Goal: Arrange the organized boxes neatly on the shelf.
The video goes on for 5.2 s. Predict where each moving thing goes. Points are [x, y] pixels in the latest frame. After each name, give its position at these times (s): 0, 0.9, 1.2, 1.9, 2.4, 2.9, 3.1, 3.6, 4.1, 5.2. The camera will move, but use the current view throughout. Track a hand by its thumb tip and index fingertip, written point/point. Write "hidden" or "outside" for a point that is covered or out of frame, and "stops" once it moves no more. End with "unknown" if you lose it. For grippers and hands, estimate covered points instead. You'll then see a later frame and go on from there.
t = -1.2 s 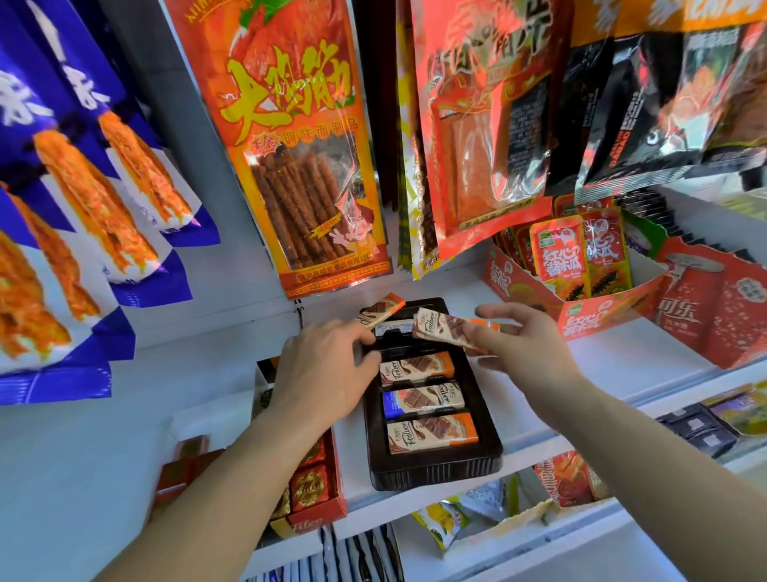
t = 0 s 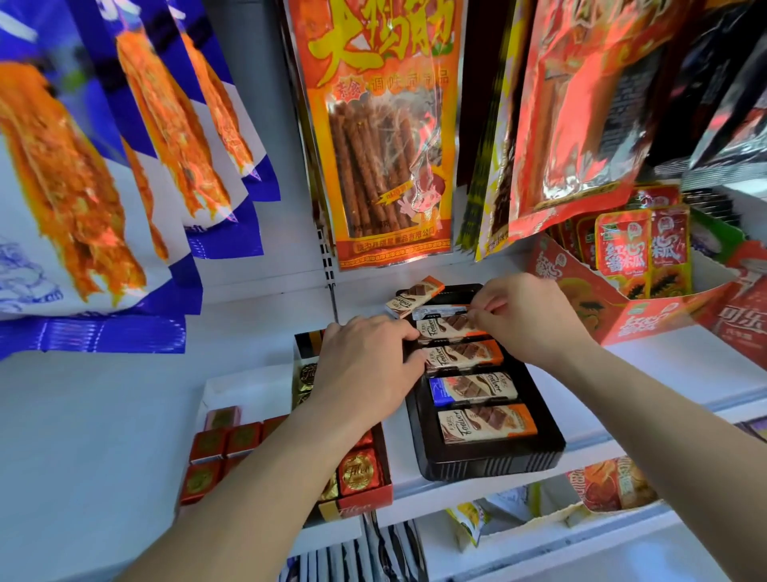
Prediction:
orange and cream chocolate bar: [451, 325] [468, 330] stops
orange and cream chocolate bar: [413, 296] [469, 302] [538, 309] [529, 321] [532, 318] [509, 325] [508, 322] [488, 285] [460, 309] [478, 344]
orange and cream chocolate bar: [439, 311] [439, 311] [439, 311] [451, 311] [444, 299] [471, 338] [472, 337] hidden hidden hidden
white box of red square chocolates: [234, 444] [234, 444] [234, 444] [234, 444] [234, 444] [234, 444] [234, 444] [234, 444] [234, 444] [245, 461]
left hand: [428, 342]/[419, 322] [445, 317]/[444, 297] [439, 302]/[428, 288] [443, 313]/[442, 297] [438, 298]/[430, 298] [431, 332]/[446, 318] [437, 334]/[448, 316] [440, 344]/[425, 309] [450, 359]/[433, 323] [308, 536]/[237, 435]
right hand: [472, 311]/[471, 308] [472, 286]/[469, 275] [523, 297]/[518, 301] [516, 311]/[512, 316] [519, 309]/[514, 314] [511, 317]/[513, 311] [500, 318]/[498, 317] [491, 277]/[496, 276] [461, 298]/[471, 293] [446, 479]/[529, 402]

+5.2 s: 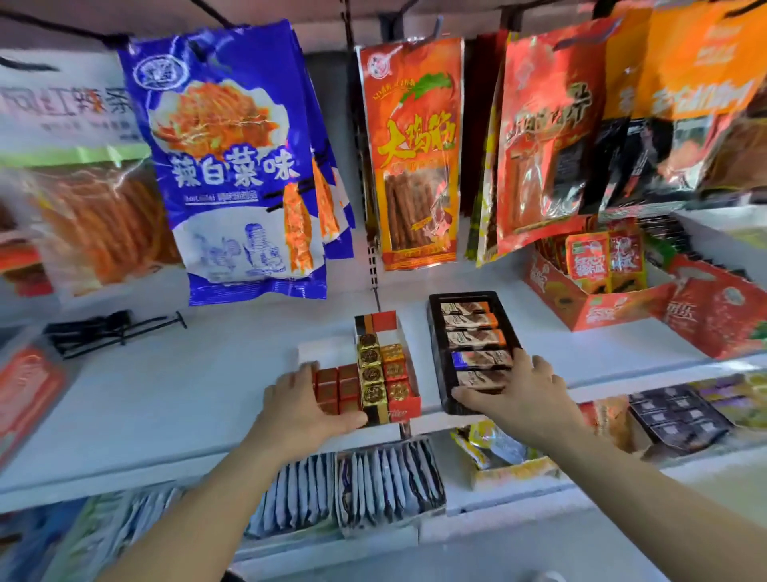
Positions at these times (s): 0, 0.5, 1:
black plastic tray of chocolate bars: [476, 349] [486, 330] [522, 308]
red and gold box of foil chocolates: [386, 368] [434, 344] [476, 325]
white box of red square chocolates: [332, 382] [385, 356] [435, 336]
left hand: [373, 415]/[323, 373] [421, 374]/[372, 346] [463, 353]/[421, 329]
right hand: [453, 388]/[512, 358] [476, 372]/[513, 331] [525, 344]/[536, 313]

